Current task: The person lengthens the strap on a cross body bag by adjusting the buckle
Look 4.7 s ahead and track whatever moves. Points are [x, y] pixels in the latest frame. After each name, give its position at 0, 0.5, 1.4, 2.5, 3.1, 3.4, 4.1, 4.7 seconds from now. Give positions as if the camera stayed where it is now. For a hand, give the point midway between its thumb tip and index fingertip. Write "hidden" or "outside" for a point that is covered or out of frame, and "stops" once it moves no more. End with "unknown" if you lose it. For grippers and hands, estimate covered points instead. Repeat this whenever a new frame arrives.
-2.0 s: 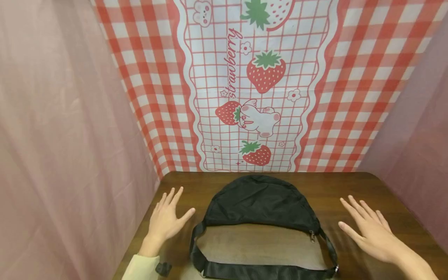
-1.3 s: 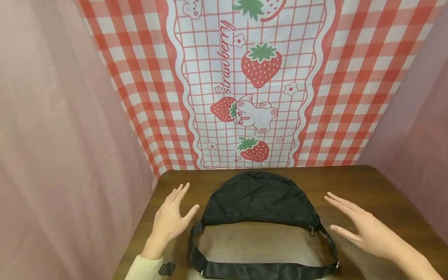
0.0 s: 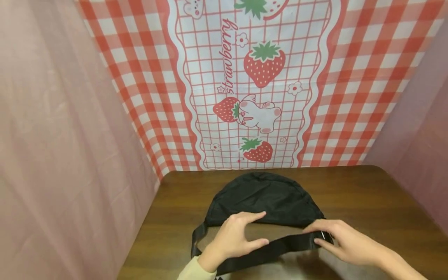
black crossbody bag: [264, 205] [252, 206] stops
left hand: [270, 223] [293, 205] [280, 195] [279, 193] [283, 193] [284, 194] [287, 194] [289, 195]
right hand: [310, 236] [297, 201] [291, 198] [292, 187] [292, 189] [290, 191] [289, 193] [289, 195]

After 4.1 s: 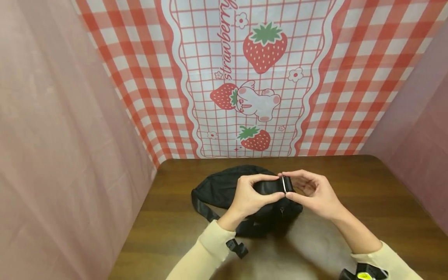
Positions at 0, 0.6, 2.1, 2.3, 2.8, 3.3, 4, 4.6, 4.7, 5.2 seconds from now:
right hand: [287, 184] [287, 186] [289, 185] [292, 183] [286, 191] [295, 182] [292, 189] [295, 192] stops

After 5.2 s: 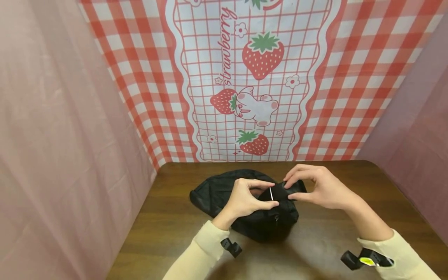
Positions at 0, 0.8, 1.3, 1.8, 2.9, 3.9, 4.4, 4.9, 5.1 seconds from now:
right hand: [291, 194] [283, 198] [285, 196] [291, 197] [290, 187] [277, 195] [289, 188] [288, 199] [281, 197]

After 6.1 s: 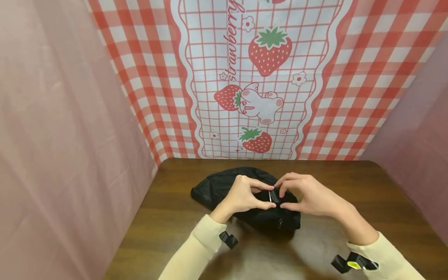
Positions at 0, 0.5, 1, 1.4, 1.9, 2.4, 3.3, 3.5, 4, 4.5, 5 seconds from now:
left hand: [278, 195] [276, 194] [272, 192] [272, 192] [272, 192] [271, 193] [268, 187] [269, 185] [273, 185] [277, 191] [272, 189]
right hand: [286, 202] [284, 199] [292, 196] [285, 198] [275, 195] [284, 194] [278, 197] [281, 194] [290, 190] [284, 187] [281, 191]

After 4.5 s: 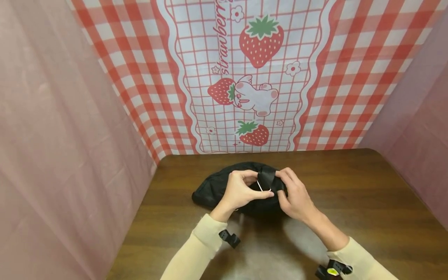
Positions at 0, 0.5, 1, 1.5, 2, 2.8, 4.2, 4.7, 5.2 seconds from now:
black crossbody bag: [249, 188] [250, 190] [252, 190] [253, 191] [253, 191] [254, 194] stops
left hand: [273, 184] [268, 182] [266, 178] [271, 179] [269, 177] [272, 177] [270, 177] [264, 177] [267, 179]
right hand: [280, 180] [277, 184] [286, 183] [274, 188] [280, 187] [277, 184] [270, 187] [276, 186] [280, 189]

